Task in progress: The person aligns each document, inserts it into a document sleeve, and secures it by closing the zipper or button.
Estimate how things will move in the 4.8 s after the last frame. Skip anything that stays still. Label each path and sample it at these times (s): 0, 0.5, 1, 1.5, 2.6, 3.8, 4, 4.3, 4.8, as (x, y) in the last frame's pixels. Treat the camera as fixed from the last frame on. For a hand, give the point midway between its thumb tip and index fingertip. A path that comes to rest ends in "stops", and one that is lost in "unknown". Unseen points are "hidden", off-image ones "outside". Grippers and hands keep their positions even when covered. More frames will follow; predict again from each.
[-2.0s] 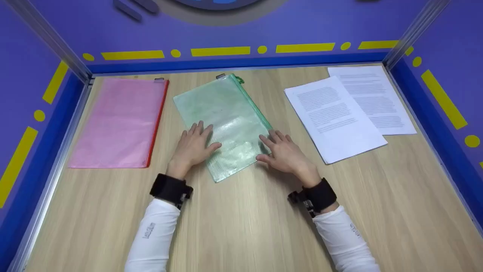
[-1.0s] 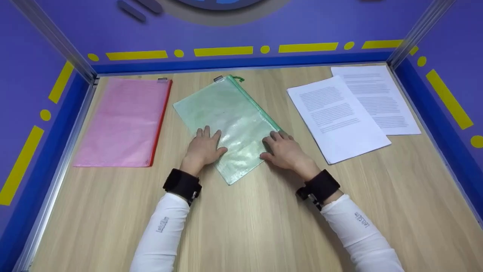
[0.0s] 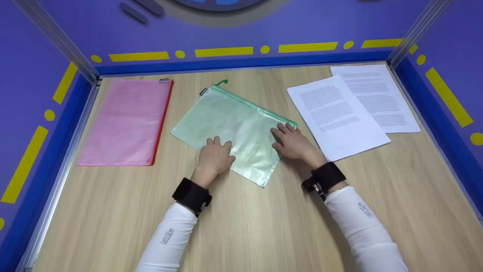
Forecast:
green mesh zipper document sleeve: (235, 131) (233, 131) (236, 131) (240, 135) (242, 139) stops
left hand: (235, 152) (227, 139) (230, 144) (236, 153) (231, 151) (231, 151) (231, 151) (231, 151) (226, 148)
right hand: (275, 139) (262, 156) (267, 150) (273, 142) (278, 138) (287, 124) (283, 127) stops

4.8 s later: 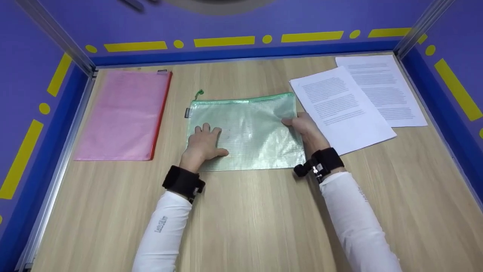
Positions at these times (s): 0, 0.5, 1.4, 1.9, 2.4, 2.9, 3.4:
left hand: (227, 143) (200, 129) (203, 134) (201, 130) (201, 131) (199, 118) (198, 113)
right hand: (285, 123) (285, 124) (285, 123) (285, 118) (287, 118) stops

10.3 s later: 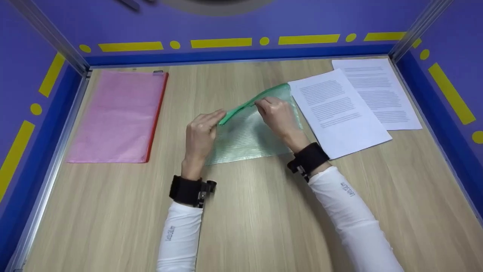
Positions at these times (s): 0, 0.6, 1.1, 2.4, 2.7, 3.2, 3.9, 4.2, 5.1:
green mesh zipper document sleeve: (250, 127) (249, 131) (250, 135) (251, 136) (251, 136) (251, 137) stops
left hand: (225, 119) (218, 117) (213, 116) (204, 116) (205, 116) (204, 116) (206, 116) stops
right hand: (259, 108) (266, 103) (274, 101) (304, 100) (308, 100) (314, 99) (315, 102) (295, 100) (271, 110)

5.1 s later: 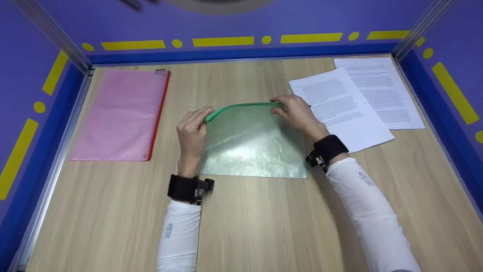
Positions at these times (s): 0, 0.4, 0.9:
right hand: (273, 109) (275, 114) (281, 117)

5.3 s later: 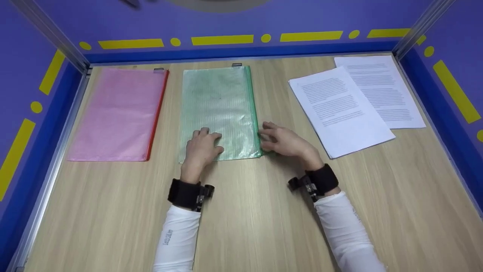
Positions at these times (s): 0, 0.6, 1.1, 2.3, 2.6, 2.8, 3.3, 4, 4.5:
white printed document: (339, 110) (338, 109) (334, 111) (303, 113) (302, 113) stops
right hand: (263, 141) (323, 125) (316, 128) (321, 125) (319, 128) (316, 127) (309, 128) (322, 117) (339, 110)

